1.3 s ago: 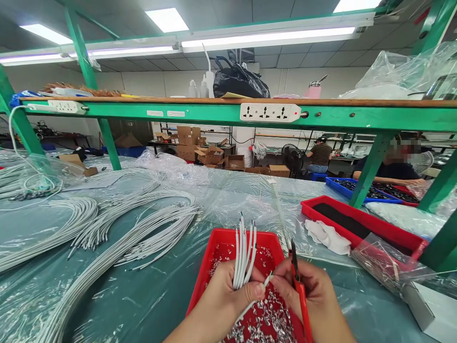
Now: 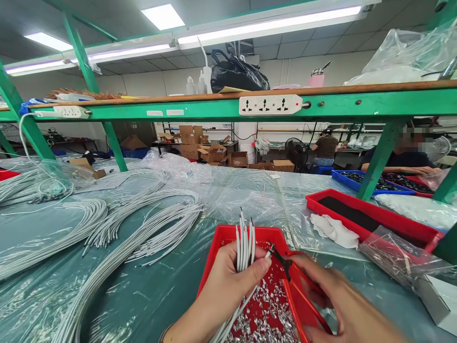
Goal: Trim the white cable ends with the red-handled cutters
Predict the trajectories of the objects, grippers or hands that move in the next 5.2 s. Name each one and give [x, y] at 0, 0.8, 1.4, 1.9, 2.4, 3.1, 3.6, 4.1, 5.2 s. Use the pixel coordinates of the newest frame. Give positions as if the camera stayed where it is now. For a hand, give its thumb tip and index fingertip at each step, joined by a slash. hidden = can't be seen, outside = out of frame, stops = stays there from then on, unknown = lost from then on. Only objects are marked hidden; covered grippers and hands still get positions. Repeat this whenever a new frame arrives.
bundle of white cables: [243, 268] [243, 271] [237, 269] [258, 280] [257, 278] [252, 275] [253, 265] [255, 268] [267, 275]
red-handled cutters: [296, 284] [296, 293] [304, 282] [326, 282] [331, 288] [317, 280] [324, 277] [313, 286] [352, 281]
left hand: [269, 259]/[258, 260] [266, 265]/[258, 275] [259, 263]/[259, 267] [281, 280]/[281, 313] [285, 278]/[283, 297] [279, 272]/[274, 280] [280, 250]/[276, 250] [283, 258]/[273, 264] [295, 275]/[295, 300]
right hand: [309, 314]/[286, 258] [306, 310]/[292, 265] [305, 290]/[289, 258] [291, 270]/[287, 260] [286, 281]/[294, 285] [277, 268]/[272, 262] [325, 300]/[311, 252] [321, 311]/[304, 268] [300, 272]/[303, 275]

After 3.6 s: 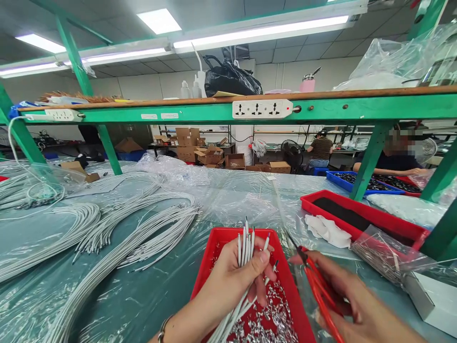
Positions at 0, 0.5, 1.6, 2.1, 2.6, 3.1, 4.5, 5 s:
bundle of white cables: [244, 267] [247, 270] [258, 276] [259, 277] [256, 275] [264, 279] [251, 269] [254, 273]
red-handled cutters: [314, 276] [302, 285] [338, 278] [349, 287] [351, 292] [337, 270] [335, 279] [332, 289]
left hand: [270, 251]/[268, 251] [274, 259]/[265, 265] [284, 275]/[284, 299] [284, 279]/[285, 304] [279, 272]/[282, 290] [297, 290]/[290, 301] [278, 263]/[278, 274] [283, 267]/[278, 270]
right hand: [314, 298]/[302, 252] [310, 309]/[294, 268] [290, 272]/[293, 275] [296, 273]/[301, 279] [293, 271]/[299, 281] [294, 264]/[294, 281] [288, 264]/[286, 263] [291, 265]/[286, 269]

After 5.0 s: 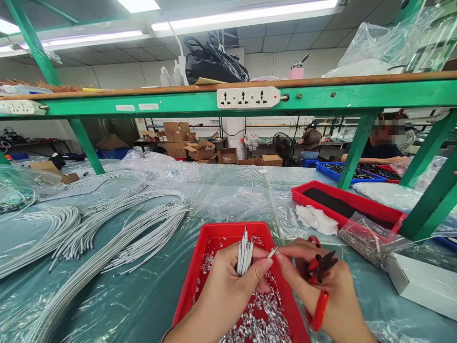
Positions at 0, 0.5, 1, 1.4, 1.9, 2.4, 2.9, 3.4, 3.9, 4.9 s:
bundle of white cables: [243, 269] [245, 266] [236, 261] [238, 262] [238, 262] [238, 262] [240, 266] [242, 268] [242, 268] [247, 269]
red-handled cutters: [319, 278] [300, 278] [305, 272] [293, 274] [293, 275] [293, 277] [307, 270] [312, 272] [316, 276] [300, 278]
left hand: [272, 260]/[268, 263] [266, 254]/[262, 259] [259, 246]/[256, 268] [261, 250]/[257, 273] [260, 250]/[257, 277] [259, 253]/[260, 269] [268, 260]/[266, 272] [270, 263]/[266, 271] [272, 263]/[265, 274] [271, 261]/[269, 270]
right hand: [279, 258]/[275, 262] [280, 265]/[281, 269] [303, 305]/[297, 248] [298, 310]/[279, 258] [292, 310]/[282, 253] [298, 318]/[282, 255] [275, 258]/[277, 261] [277, 258]/[280, 264] [278, 257]/[281, 272] [290, 271]/[282, 268]

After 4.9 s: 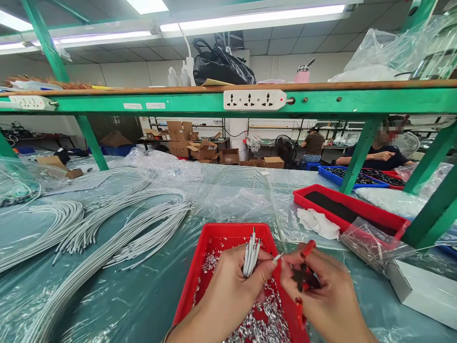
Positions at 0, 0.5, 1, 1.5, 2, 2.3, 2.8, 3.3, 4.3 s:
bundle of white cables: [249, 270] [245, 266] [234, 258] [237, 259] [237, 259] [240, 264] [243, 268] [236, 261] [245, 265]
red-handled cutters: [303, 280] [306, 274] [290, 270] [292, 273] [315, 270] [314, 274] [312, 272] [308, 269] [295, 272]
left hand: [274, 262]/[271, 271] [270, 253]/[265, 272] [255, 244]/[253, 270] [259, 245]/[253, 270] [258, 248]/[257, 268] [266, 253]/[264, 270] [269, 259]/[272, 266] [263, 251]/[260, 259] [260, 254]/[264, 261]
right hand: [292, 273]/[284, 270] [279, 266]/[279, 263] [284, 269]/[281, 232] [298, 308]/[286, 254] [282, 256]/[284, 247] [274, 255]/[279, 256] [277, 249]/[278, 254] [272, 250]/[271, 250] [277, 258]/[277, 263]

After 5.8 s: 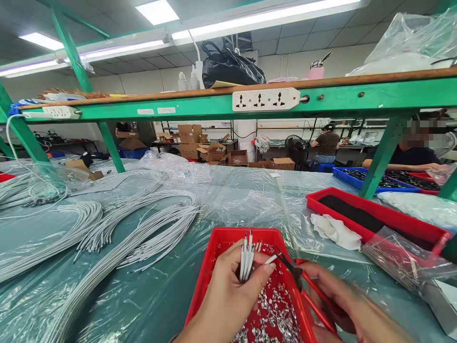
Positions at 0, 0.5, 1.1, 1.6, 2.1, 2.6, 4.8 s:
bundle of white cables: [246, 272] [247, 270] [250, 272] [268, 276] [264, 271] [265, 274] [251, 266]
red-handled cutters: [303, 290] [305, 291] [310, 273] [314, 260] [323, 265] [323, 271] [289, 281]
left hand: [271, 261]/[265, 267] [278, 268]/[265, 270] [278, 281]/[289, 295] [295, 272]/[293, 290] [291, 265]/[285, 278] [285, 265]/[287, 273] [273, 263]/[262, 267]

